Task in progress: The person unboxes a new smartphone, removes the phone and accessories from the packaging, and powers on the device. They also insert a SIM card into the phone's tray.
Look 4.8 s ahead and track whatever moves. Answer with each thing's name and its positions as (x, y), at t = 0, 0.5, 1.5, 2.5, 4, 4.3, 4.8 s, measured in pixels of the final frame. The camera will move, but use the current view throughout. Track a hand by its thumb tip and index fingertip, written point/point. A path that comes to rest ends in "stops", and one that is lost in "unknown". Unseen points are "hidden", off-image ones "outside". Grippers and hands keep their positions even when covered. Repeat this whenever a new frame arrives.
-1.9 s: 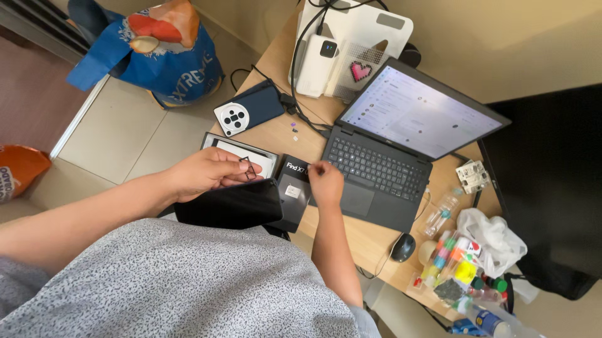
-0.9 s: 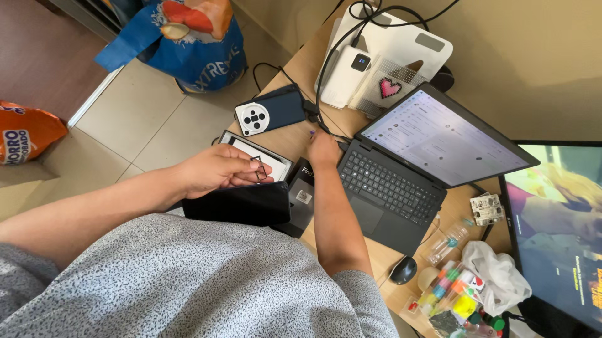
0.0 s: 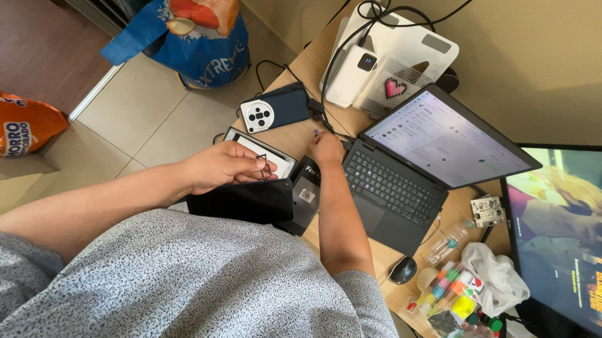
black smartphone: (241, 202) (236, 203) (223, 206) stops
black SIM tray: (264, 166) (258, 165) (237, 161) (236, 157) (236, 157) (237, 160) (239, 161)
left hand: (262, 163)/(272, 171) (255, 162)/(266, 169) (234, 160)/(245, 166) (231, 155)/(245, 162) (231, 154)/(247, 156) (232, 157)/(246, 162) (233, 160)/(247, 161)
right hand: (314, 144)/(315, 142) (316, 132)/(318, 127) (242, 164)/(244, 139) (241, 162)/(245, 140) (251, 148)/(252, 134) (318, 122)/(319, 117) (317, 136)/(320, 133)

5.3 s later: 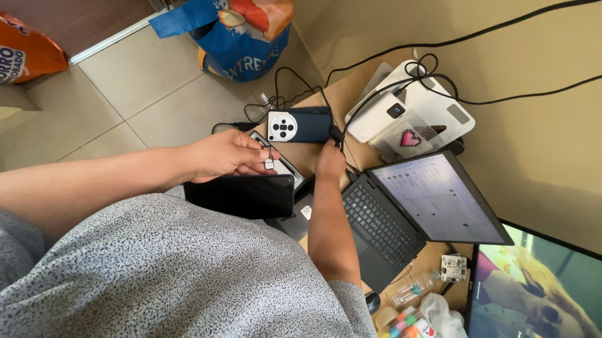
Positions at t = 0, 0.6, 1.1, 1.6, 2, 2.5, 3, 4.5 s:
right hand: (329, 151)/(330, 149) (330, 149)/(331, 147) (328, 151)/(330, 146) (332, 153)/(334, 150) (321, 158)/(318, 151) (321, 156)/(318, 153) (318, 158)/(314, 150) (307, 163)/(318, 150)

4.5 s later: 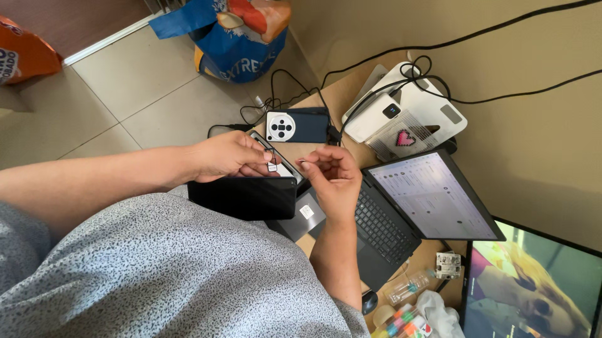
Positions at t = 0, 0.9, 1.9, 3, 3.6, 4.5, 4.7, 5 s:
purple SIM card: (302, 161) (283, 163) (280, 158) (275, 162) (275, 164) (266, 162) stops
left hand: (270, 157)/(279, 164) (272, 157)/(278, 167) (272, 156)/(283, 161) (274, 155)/(283, 163) (276, 160)/(282, 171) (262, 163)/(265, 171) stops
right hand: (308, 165)/(319, 152) (286, 166)/(304, 138) (283, 158)/(301, 133) (283, 155)/(295, 134) (281, 157)/(294, 134) (329, 157)/(325, 152) stops

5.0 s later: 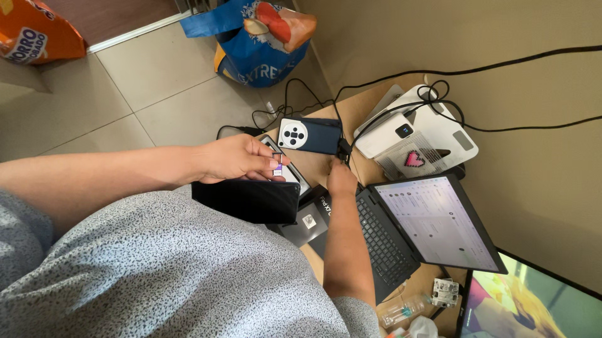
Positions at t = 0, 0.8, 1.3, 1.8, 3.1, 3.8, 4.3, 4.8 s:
black microSD card: hidden (320, 152) (314, 155) (309, 170) (306, 159) (290, 164) (283, 163) (282, 163)
right hand: (336, 169)/(334, 165) (325, 155)/(326, 145) (315, 161)/(321, 153) (311, 172)/(315, 176) (304, 166)/(311, 152) (294, 168)/(290, 154) (287, 168)/(282, 154) (284, 169)/(282, 152)

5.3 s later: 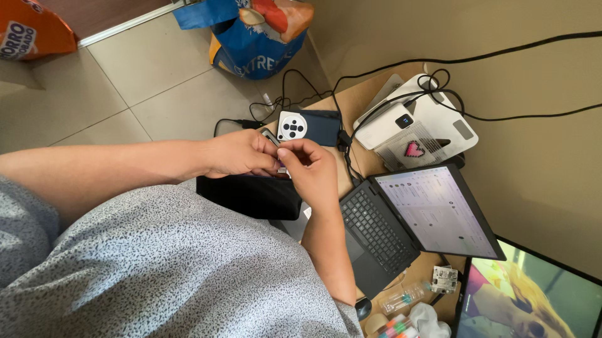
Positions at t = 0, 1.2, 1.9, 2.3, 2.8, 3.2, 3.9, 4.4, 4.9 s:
black smartphone: (250, 197) (250, 197) (251, 197) (251, 197) (251, 198) (252, 199) (268, 214) (262, 212) (258, 209)
black SIM tray: (282, 165) (282, 162) (281, 161) (282, 162) (281, 162) (285, 163) (307, 182) (288, 190) (287, 190)
white SIM card: (282, 170) (282, 169) (281, 170) (281, 171) (281, 171) (285, 172) (305, 190) (285, 198) (285, 197)
purple SIM card: hidden (282, 163) (281, 164) (282, 164) (281, 165) (285, 166) (307, 184) (287, 193) (287, 192)
black microSD card: hidden hidden (281, 155) (282, 156) (281, 157) (285, 158) (309, 175) (289, 185) (289, 185)
left hand: (277, 168)/(275, 173) (277, 169)/(275, 173) (278, 169)/(283, 172) (277, 170)/(267, 174) (278, 169)/(281, 174) (281, 173)/(268, 176) (260, 209)/(290, 184) (264, 206)/(267, 202) (263, 203)/(293, 192)
right hand: (282, 151)/(281, 148) (286, 149)/(280, 144) (287, 148)/(284, 147) (287, 150)/(283, 147) (286, 148)/(282, 146) (289, 150)/(285, 150) (318, 165)/(314, 166) (298, 179)/(297, 178) (296, 179)/(296, 177)

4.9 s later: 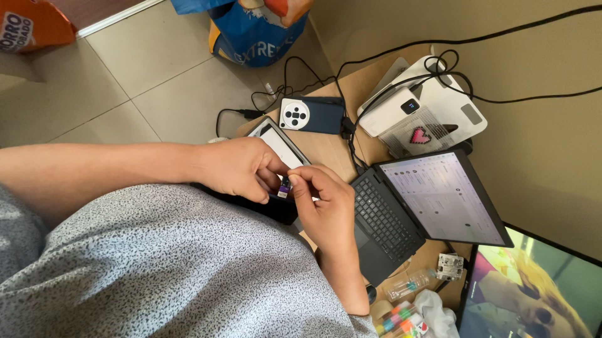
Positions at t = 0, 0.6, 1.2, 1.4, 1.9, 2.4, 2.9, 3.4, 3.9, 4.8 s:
black smartphone: (256, 206) (255, 203) (235, 190) (226, 190) (208, 190) (202, 191) (203, 185) (208, 188) (204, 183) (237, 127)
black SIM tray: (284, 187) (286, 185) (272, 171) (260, 171) (234, 166) (226, 171) hidden hidden hidden hidden
purple SIM card: (284, 189) (285, 187) (271, 175) (259, 175) hidden hidden hidden hidden hidden hidden
black microSD card: (286, 181) (287, 180) (273, 168) (261, 168) hidden hidden hidden hidden hidden hidden
left hand: (260, 200)/(291, 188) (262, 197)/(300, 184) (252, 182)/(276, 180) (242, 184)/(270, 175) (222, 178)/(255, 161) (214, 181)/(249, 160) (214, 177)/(246, 154) (217, 179)/(245, 155) (215, 174)/(245, 151) (234, 105)/(261, 101)
right hand: (293, 175)/(294, 173) (294, 176)/(294, 172) (281, 162)/(281, 159) (268, 162)/(269, 161) (240, 158)/(241, 154) (232, 167)/(233, 163) (228, 191)/(233, 163) (231, 193)/(237, 175) (232, 190)/(240, 161) (281, 143)/(271, 126)

